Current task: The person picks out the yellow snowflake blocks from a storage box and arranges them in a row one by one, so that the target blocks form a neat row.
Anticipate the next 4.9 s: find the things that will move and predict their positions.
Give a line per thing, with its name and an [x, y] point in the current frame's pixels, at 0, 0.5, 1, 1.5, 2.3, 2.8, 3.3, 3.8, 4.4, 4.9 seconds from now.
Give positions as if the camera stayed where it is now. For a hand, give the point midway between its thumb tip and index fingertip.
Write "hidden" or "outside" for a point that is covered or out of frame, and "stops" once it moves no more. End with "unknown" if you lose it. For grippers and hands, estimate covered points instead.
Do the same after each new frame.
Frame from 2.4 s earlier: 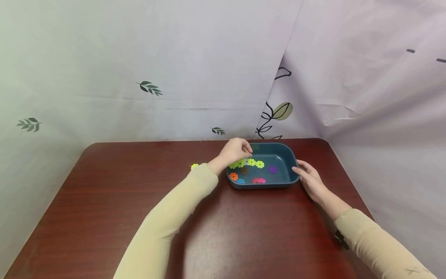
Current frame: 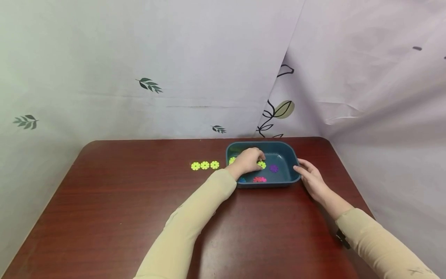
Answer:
yellow snowflake block: [262, 165] [261, 166] [262, 167] [261, 165] [254, 158] [234, 149] [210, 146] [191, 154] [186, 163] [185, 165]
left hand: [262, 165] [260, 168] [262, 168] [263, 165] [254, 157] [234, 147] [207, 142] [186, 150] [181, 160] [181, 162]

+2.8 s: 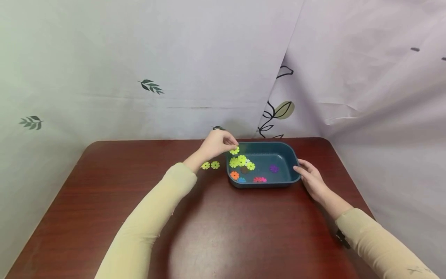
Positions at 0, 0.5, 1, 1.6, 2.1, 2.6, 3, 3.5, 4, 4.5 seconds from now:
yellow snowflake block: [234, 150] [210, 147] [191, 154] [187, 163] [186, 165] [187, 167] [187, 167] [186, 167] [186, 167] hidden
left hand: [234, 147] [208, 143] [187, 151] [182, 160] [182, 162] [183, 164] [183, 161] [192, 146] [208, 139] [227, 140]

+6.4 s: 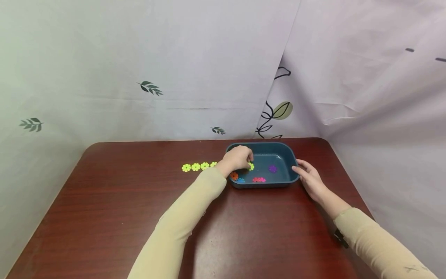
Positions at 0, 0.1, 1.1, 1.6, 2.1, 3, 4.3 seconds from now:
yellow snowflake block: [250, 167] [250, 167] [256, 169] [257, 169] [254, 163] [231, 154] [184, 164]
left hand: [249, 166] [249, 166] [254, 170] [256, 168] [253, 162] [227, 151] [177, 162]

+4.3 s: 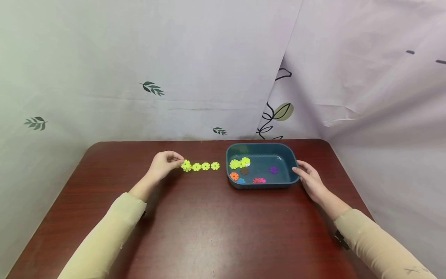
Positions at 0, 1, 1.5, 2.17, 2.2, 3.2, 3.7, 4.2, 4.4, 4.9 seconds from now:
left hand: [178, 162] [171, 166] [172, 165] [171, 162] [171, 162] [195, 143] [215, 142] [232, 147] [237, 148] [244, 153]

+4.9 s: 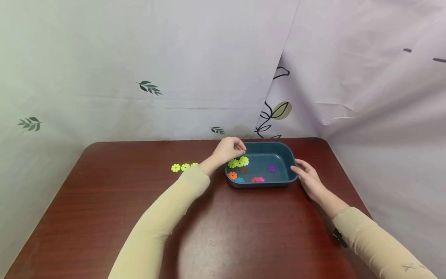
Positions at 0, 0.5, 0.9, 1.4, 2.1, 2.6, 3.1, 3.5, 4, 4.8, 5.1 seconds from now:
yellow snowflake block: [244, 160] [244, 160] [244, 160] [245, 162] [245, 163] [246, 163] [246, 163] [247, 163] [248, 162] [251, 156] [252, 155]
left hand: [242, 152] [245, 154] [245, 158] [247, 161] [247, 164] [247, 162] [246, 164] [247, 165] [249, 163] [251, 155] [250, 153]

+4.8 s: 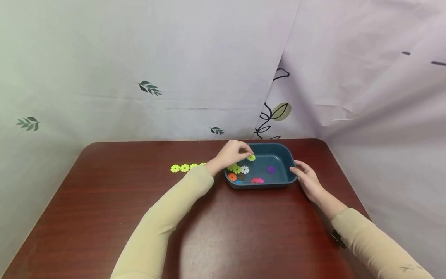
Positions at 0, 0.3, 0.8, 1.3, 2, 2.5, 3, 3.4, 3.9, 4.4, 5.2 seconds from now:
yellow snowflake block: [251, 157] [251, 156] [242, 148] [225, 143] [198, 143] [180, 152] [167, 161] [164, 165] [165, 167] stops
left hand: [250, 156] [250, 154] [240, 145] [223, 139] [194, 138] [175, 147] [162, 157] [159, 162] [160, 164] stops

